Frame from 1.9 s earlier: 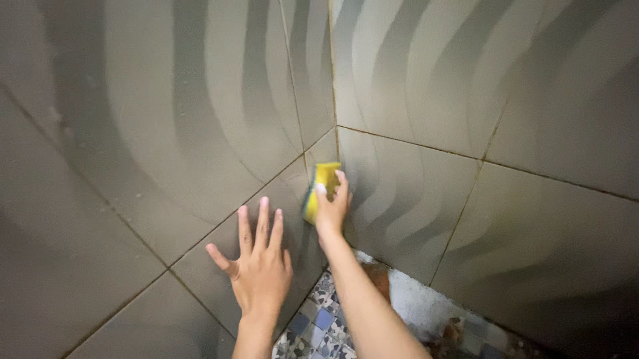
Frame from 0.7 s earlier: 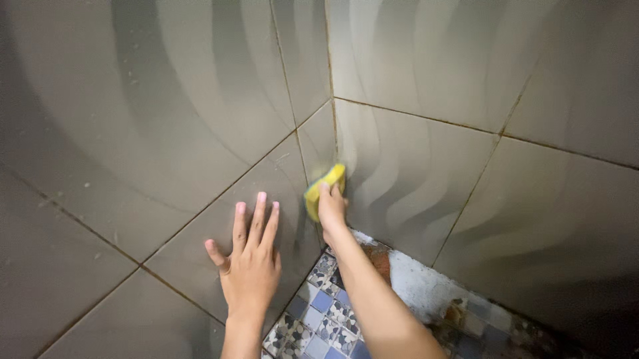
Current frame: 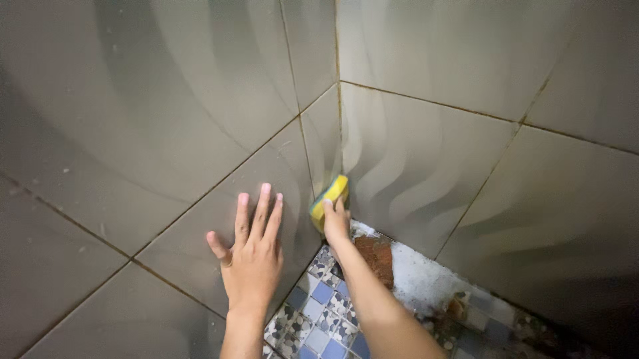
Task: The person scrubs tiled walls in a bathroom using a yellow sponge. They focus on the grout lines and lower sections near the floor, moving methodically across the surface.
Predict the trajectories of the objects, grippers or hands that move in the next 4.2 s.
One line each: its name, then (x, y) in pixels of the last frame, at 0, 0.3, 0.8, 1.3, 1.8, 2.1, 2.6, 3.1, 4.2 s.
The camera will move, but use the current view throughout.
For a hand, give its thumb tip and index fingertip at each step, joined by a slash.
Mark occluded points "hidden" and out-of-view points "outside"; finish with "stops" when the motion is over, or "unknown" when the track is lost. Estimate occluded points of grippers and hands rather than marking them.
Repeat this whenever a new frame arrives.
yellow sponge with blue-green scouring side: (329, 198) (328, 195) (326, 150) (330, 205) (331, 177) (332, 205) (325, 156) (330, 224) (325, 227)
left hand: (263, 230)/(272, 196) (270, 231)/(276, 196) (276, 234)/(286, 195) (275, 257)/(286, 217) (276, 249)/(286, 212) (278, 253)/(286, 214) (276, 252)/(288, 215) (283, 251)/(294, 215) (309, 281)/(309, 241)
right hand: (327, 202)/(340, 193) (326, 195)/(334, 183) (322, 158)/(341, 143) (327, 209)/(332, 198) (331, 178)/(341, 166) (331, 204)/(331, 199) (324, 165)/(338, 148) (330, 221)/(324, 222) (327, 222)/(321, 224)

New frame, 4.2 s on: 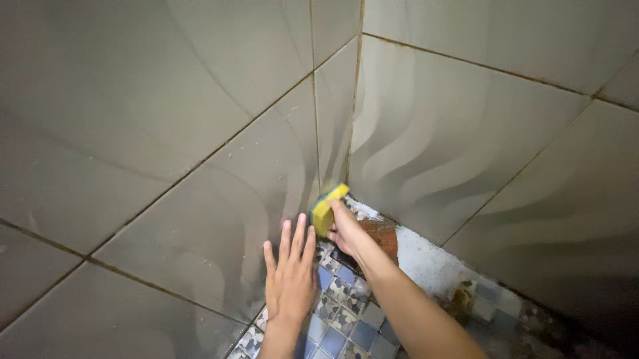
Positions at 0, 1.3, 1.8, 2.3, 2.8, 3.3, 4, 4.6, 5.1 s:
yellow sponge with blue-green scouring side: (327, 206) (331, 208) (337, 207) (328, 206) (331, 218) (312, 223) (326, 210) (313, 170) (306, 148)
left hand: (310, 268)/(310, 225) (309, 260)/(309, 222) (302, 273)/(302, 232) (305, 271)/(309, 225) (302, 271)/(310, 231) (301, 273)/(305, 227) (299, 285)/(308, 234) (270, 281)/(277, 226) (258, 265)/(255, 210)
right hand: (330, 201)/(322, 203) (334, 202)/(323, 206) (342, 199)/(334, 205) (331, 201)/(324, 203) (339, 207)/(324, 216) (319, 209)/(305, 217) (322, 210)/(314, 207) (304, 182)/(327, 160) (292, 171)/(320, 127)

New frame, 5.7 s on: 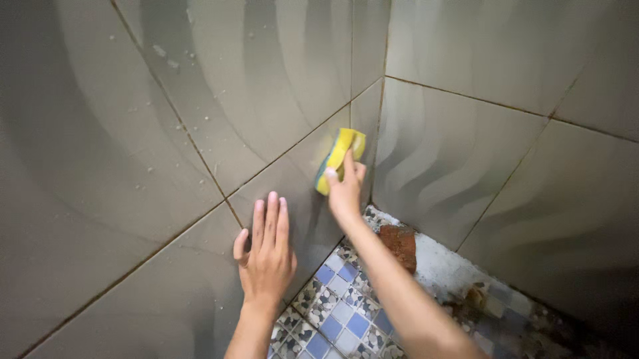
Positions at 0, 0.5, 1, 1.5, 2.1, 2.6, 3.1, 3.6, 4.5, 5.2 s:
yellow sponge with blue-green scouring side: (339, 159) (306, 166) (289, 169) (316, 168) (286, 192) (291, 197) (298, 202) (296, 204) (304, 236) (309, 235)
left hand: (275, 238)/(278, 201) (277, 235)/(278, 201) (269, 235)/(249, 211) (266, 235)/(247, 208) (265, 237)/(256, 209) (264, 242)/(257, 208) (260, 242)/(259, 209) (265, 243)/(261, 211) (263, 259)/(269, 225) (267, 270)/(278, 239)
right hand: (329, 171)/(350, 147) (305, 191)/(316, 156) (282, 196)/(292, 161) (305, 179)/(328, 148) (276, 209)/(294, 177) (277, 211)/(298, 178) (289, 214)/(307, 185) (284, 212)/(304, 183) (297, 238)/(311, 224) (301, 243)/(325, 230)

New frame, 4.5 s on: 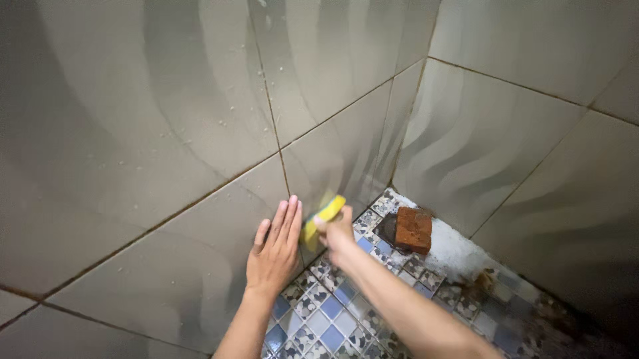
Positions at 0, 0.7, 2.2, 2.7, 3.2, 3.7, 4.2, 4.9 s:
yellow sponge with blue-green scouring side: (323, 219) (327, 219) (323, 250) (333, 227) (341, 203) (344, 232) (365, 169) (345, 229)
left hand: (287, 236)/(296, 203) (288, 248)/(302, 218) (293, 276)/(302, 249) (294, 273)/(306, 245) (306, 266)/(318, 232) (315, 271)/(322, 236) (336, 252)/(344, 214) (328, 261)/(336, 227)
right hand: (316, 220)/(331, 209) (319, 226)/(342, 215) (319, 252)/(330, 238) (329, 230)/(342, 218) (338, 208)/(351, 198) (348, 228)/(345, 225) (368, 174)/(369, 165) (352, 220)/(341, 223)

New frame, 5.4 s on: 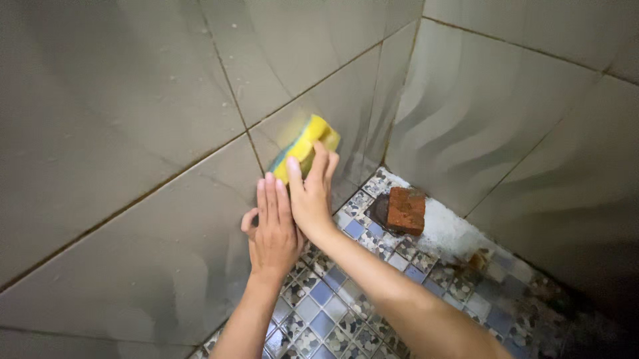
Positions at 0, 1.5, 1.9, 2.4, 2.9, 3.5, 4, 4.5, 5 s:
yellow sponge with blue-green scouring side: (303, 148) (131, 236) (242, 167) (92, 247) (250, 179) (127, 231) (248, 178) (139, 242) (212, 192)
left hand: (292, 214)/(276, 182) (115, 280)/(80, 249) (93, 286)/(68, 261) (96, 288)/(52, 262) (94, 294)/(58, 264) (93, 292)/(62, 261) (102, 289)/(70, 257) (111, 287)/(65, 257) (104, 291)/(55, 266)
right hand: (293, 164)/(313, 145) (139, 278)/(137, 237) (236, 189)/(247, 150) (111, 286)/(77, 259) (241, 195)/(261, 155) (155, 255)/(120, 231) (239, 198)/(248, 160) (167, 267)/(127, 246) (207, 212)/(213, 172)

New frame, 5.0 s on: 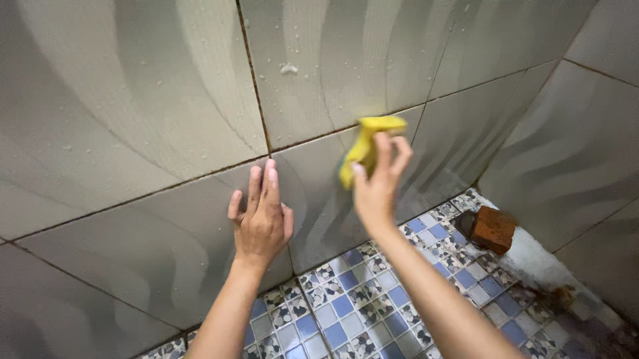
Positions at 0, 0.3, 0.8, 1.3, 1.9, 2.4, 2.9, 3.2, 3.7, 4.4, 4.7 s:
yellow sponge with blue-green scouring side: (369, 149) (292, 166) (395, 161) (291, 198) (379, 171) (300, 196) (381, 167) (332, 181) (344, 177) (303, 213) (349, 197)
left hand: (276, 202)/(269, 170) (276, 203)/(265, 171) (275, 207)/(274, 173) (270, 221)/(263, 187) (280, 213)/(277, 187) (284, 221)/(274, 191) (284, 220)/(280, 189) (285, 219)/(280, 190) (283, 218)/(278, 191) (287, 226)/(279, 197) (284, 231)/(280, 198)
right hand: (356, 165)/(379, 132) (294, 196)/(291, 165) (381, 171)/(408, 144) (290, 224)/(279, 208) (374, 187)/(383, 162) (299, 222)/(295, 202) (369, 179)/(387, 154) (322, 205)/(327, 178) (343, 194)/(346, 172) (299, 238)/(296, 214) (345, 211)/(349, 189)

